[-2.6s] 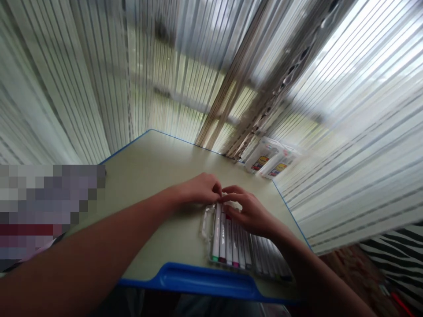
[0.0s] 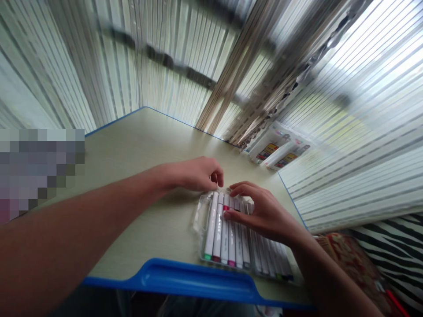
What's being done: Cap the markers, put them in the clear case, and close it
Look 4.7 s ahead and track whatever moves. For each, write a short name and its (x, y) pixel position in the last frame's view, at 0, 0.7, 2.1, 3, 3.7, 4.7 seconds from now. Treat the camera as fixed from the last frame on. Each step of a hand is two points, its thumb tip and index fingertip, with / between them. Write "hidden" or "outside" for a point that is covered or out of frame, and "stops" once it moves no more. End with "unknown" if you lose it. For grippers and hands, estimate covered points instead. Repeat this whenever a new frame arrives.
clear plastic marker case: (243, 236) (244, 237) (242, 237) (235, 227) (234, 221) (233, 218)
left hand: (214, 189)/(221, 190) (225, 191)/(220, 194) (222, 191)/(217, 192) (218, 186)/(216, 191) (216, 182)/(214, 186) (213, 179)/(211, 184)
right hand: (227, 214)/(231, 200) (231, 201)/(229, 203) (240, 187)/(236, 206) (235, 193)/(231, 199) (243, 185)/(241, 195) (246, 180)/(243, 195)

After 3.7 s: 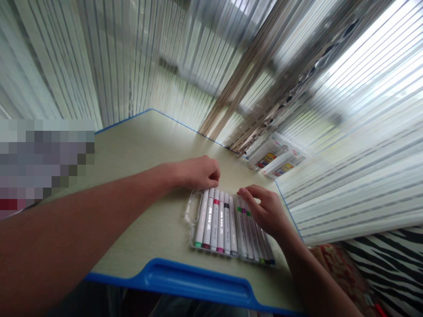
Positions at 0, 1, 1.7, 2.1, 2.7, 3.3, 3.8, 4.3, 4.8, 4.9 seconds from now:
clear plastic marker case: (231, 225) (230, 222) (228, 221) (230, 218) (233, 218) (232, 217) (233, 216) (233, 214) (231, 212) (229, 210)
left hand: (216, 185)/(214, 189) (213, 183)/(211, 187) (214, 182)/(212, 187) (213, 182)/(211, 186) (212, 181)/(211, 185) (212, 181)/(210, 185) (212, 178)/(211, 182) (212, 178)/(211, 182) (214, 171)/(208, 174) (211, 165)/(199, 171)
right hand: (242, 190)/(239, 200) (244, 186)/(241, 199) (247, 184)/(244, 201) (251, 183)/(249, 198) (251, 183)/(250, 197) (253, 181)/(252, 198) (254, 181)/(254, 197) (255, 181)/(253, 196) (258, 181)/(260, 191) (258, 181)/(260, 193)

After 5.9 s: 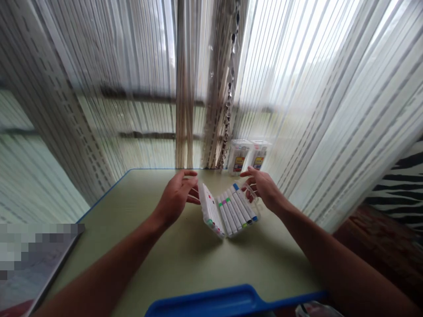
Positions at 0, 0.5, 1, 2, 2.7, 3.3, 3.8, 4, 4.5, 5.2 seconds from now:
clear plastic marker case: (226, 211) (228, 206) (220, 208) (220, 200) (221, 199) (220, 200) (222, 199) (222, 199) (221, 196) (225, 192)
left hand: (198, 178)/(198, 177) (221, 203)/(215, 189) (220, 209)/(201, 177) (211, 195)/(208, 185) (209, 190)/(207, 179) (211, 191)/(208, 180) (210, 189)/(207, 179) (208, 187)/(205, 178) (207, 187)/(203, 176) (208, 195)/(199, 185)
right hand: (247, 168)/(240, 177) (242, 175)/(231, 180) (228, 205)/(220, 192) (226, 199)/(224, 195) (229, 193)/(227, 186) (229, 193)/(226, 187) (231, 191)/(231, 179) (233, 190)/(234, 179) (231, 196)/(236, 184) (229, 193)/(234, 185)

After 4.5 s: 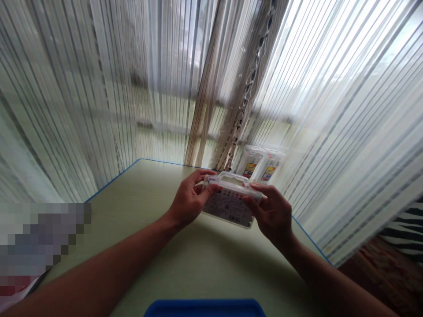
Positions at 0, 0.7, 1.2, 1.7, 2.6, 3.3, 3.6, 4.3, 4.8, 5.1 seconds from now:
clear plastic marker case: (231, 200) (234, 196) (218, 193) (226, 196) stops
left hand: (221, 187)/(216, 176) (218, 196)/(209, 184) (233, 212)/(228, 192) (218, 185)/(217, 185) (208, 187)/(216, 183) (210, 184)/(217, 179) (208, 180)/(215, 179) (207, 183)/(214, 184) (209, 183)/(215, 184) (209, 183)/(215, 180)
right hand: (245, 201)/(251, 190) (241, 198)/(245, 190) (235, 209)/(226, 200) (238, 196)/(233, 196) (247, 191)/(234, 191) (252, 186)/(234, 188) (254, 186)/(234, 187) (252, 187)/(232, 188) (248, 188)/(235, 187) (248, 190)/(237, 191)

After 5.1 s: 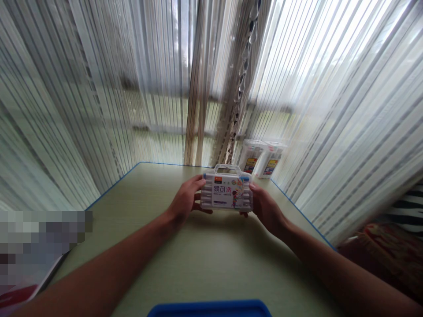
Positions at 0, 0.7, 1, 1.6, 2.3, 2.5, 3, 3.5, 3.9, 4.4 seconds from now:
left hand: (207, 181)/(214, 178) (205, 189)/(213, 176) (204, 194)/(213, 177) (207, 196)/(214, 179) (207, 190)/(207, 179) (202, 188)/(205, 179) (209, 187)/(210, 181) (212, 190)/(210, 180) (211, 191)/(210, 178) (207, 184)/(211, 177)
right hand: (248, 185)/(238, 188) (247, 191)/(239, 188) (246, 191)/(239, 189) (242, 195)/(237, 190) (243, 191)/(240, 188) (245, 190)/(241, 186) (245, 189)/(240, 185) (245, 191)/(241, 185) (246, 190)/(241, 184) (250, 185)/(243, 184)

